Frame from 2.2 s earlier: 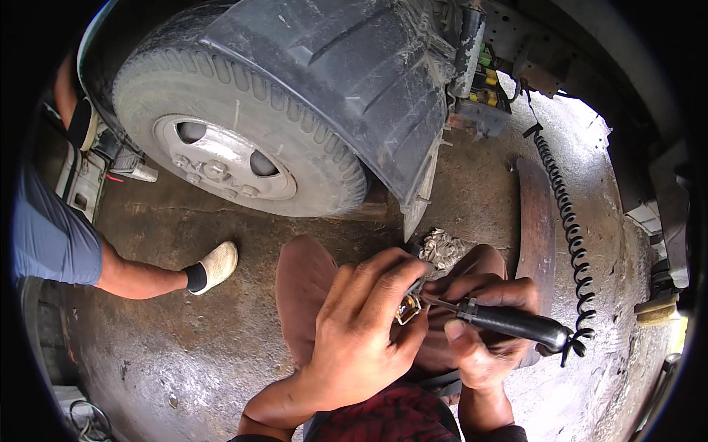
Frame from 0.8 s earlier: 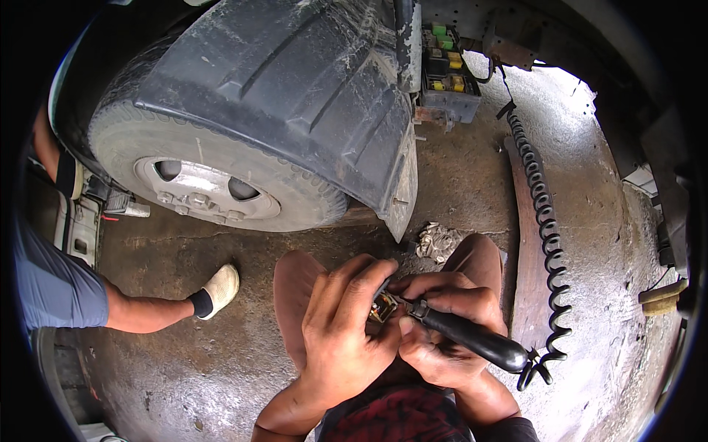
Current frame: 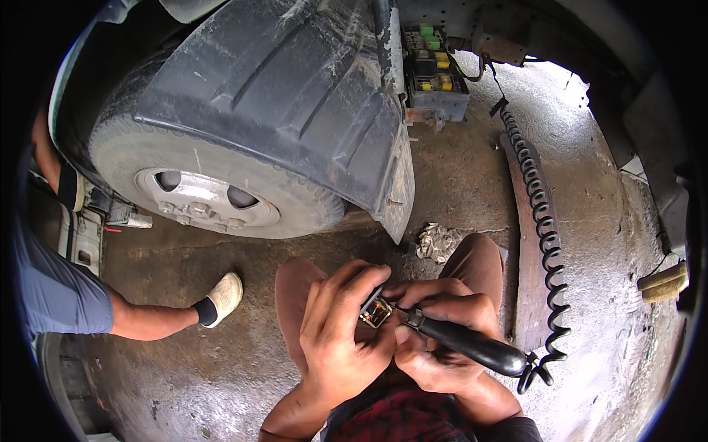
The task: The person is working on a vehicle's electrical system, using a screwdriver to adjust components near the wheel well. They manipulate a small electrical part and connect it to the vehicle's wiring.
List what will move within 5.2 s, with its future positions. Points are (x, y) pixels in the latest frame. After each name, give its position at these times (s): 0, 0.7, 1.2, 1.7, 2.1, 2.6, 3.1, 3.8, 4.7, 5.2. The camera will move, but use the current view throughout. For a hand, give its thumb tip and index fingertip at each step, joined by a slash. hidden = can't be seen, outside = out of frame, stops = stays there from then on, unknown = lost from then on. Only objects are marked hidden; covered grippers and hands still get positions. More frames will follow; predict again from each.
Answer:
small open electrical relay: (376, 311) (376, 317) (376, 316) (380, 308) (383, 308) (387, 309) (382, 309) (373, 322) (378, 310) (392, 310)
black test probe with coiled cord: (465, 340) (473, 344) (468, 343) (459, 344) (456, 345) (462, 342) (470, 336) (503, 310) (477, 340) (466, 316)
left hand: (390, 312)/(384, 268) (388, 314)/(387, 275) (385, 316)/(387, 274) (392, 311)/(388, 264) (398, 317)/(392, 265) (405, 319)/(395, 269) (400, 311)/(393, 269) (406, 323)/(395, 285) (399, 311)/(391, 272) (399, 308)/(409, 265)
right hand: (392, 336)/(428, 310) (401, 341)/(435, 313) (395, 347)/(425, 317) (389, 334)/(425, 304) (388, 335)/(424, 307) (396, 331)/(429, 306) (402, 333)/(442, 308) (453, 313)/(476, 289) (412, 328)/(443, 312) (410, 308)/(413, 292)

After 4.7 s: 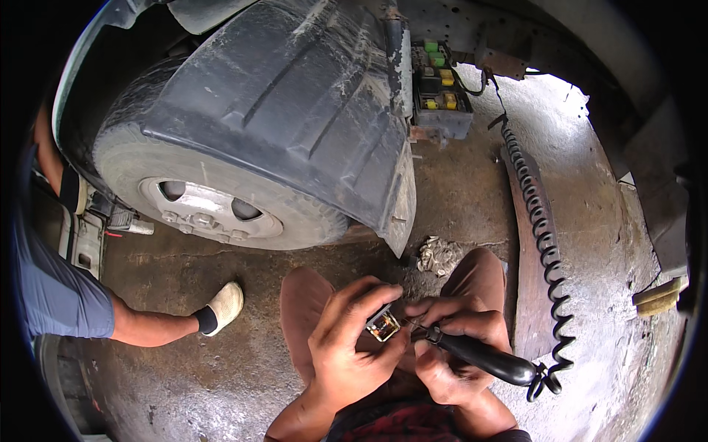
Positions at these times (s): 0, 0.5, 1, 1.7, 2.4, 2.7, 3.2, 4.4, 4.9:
small open electrical relay: (383, 325) (396, 325) (405, 328) (408, 328) (407, 325) (400, 319) (404, 325) stops
black test probe with coiled cord: (478, 354) (467, 331) (464, 318) (466, 328) (469, 335) (503, 333) (489, 335) (490, 343) (492, 344)
left hand: (402, 326)/(396, 289) (403, 323)/(413, 282) (411, 322)/(421, 284) (419, 326)/(424, 290) (415, 325)/(425, 286) (419, 319)/(424, 283) (422, 334)/(426, 290) (415, 330)/(427, 291) (416, 329)/(426, 291)
right hand: (416, 342)/(446, 327) (413, 323)/(417, 308) (419, 325)/(421, 305) (423, 323)/(424, 305) (417, 327)/(425, 303) (442, 324)/(450, 306) (434, 338)/(427, 313) (430, 347)/(424, 318) (430, 348)/(425, 318)

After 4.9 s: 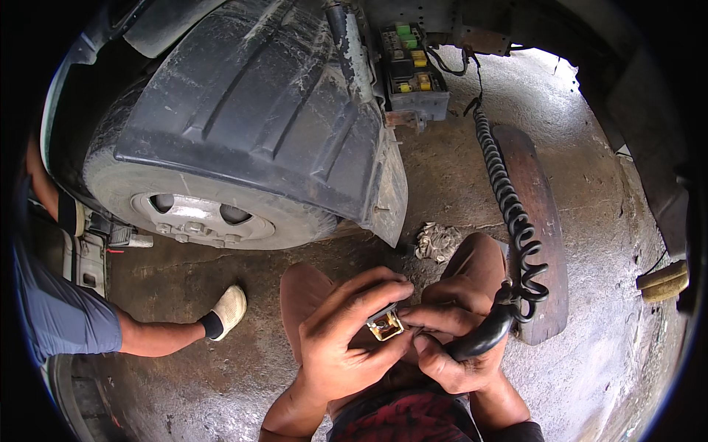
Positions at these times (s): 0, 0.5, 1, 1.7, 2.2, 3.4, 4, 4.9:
small open electrical relay: (385, 324) (374, 332) (361, 337) (375, 317) (392, 317) (374, 319) (290, 365) (386, 275)
black test probe with coiled cord: (482, 336) (499, 327) (489, 335) (469, 352) (468, 353) (477, 320) (413, 249) (426, 247)
left hand: (402, 323)/(405, 284) (408, 324)/(399, 284) (394, 317)/(390, 275) (398, 312)/(386, 272) (409, 312)/(389, 274) (394, 294)/(381, 265) (338, 310)/(368, 249) (407, 279)/(392, 262)
right hand: (417, 342)/(407, 312) (450, 362)/(449, 319) (412, 361)/(441, 322) (378, 358)/(415, 307) (380, 356)/(422, 307) (414, 312)/(450, 286) (408, 265)/(423, 264) (464, 255)/(470, 239)

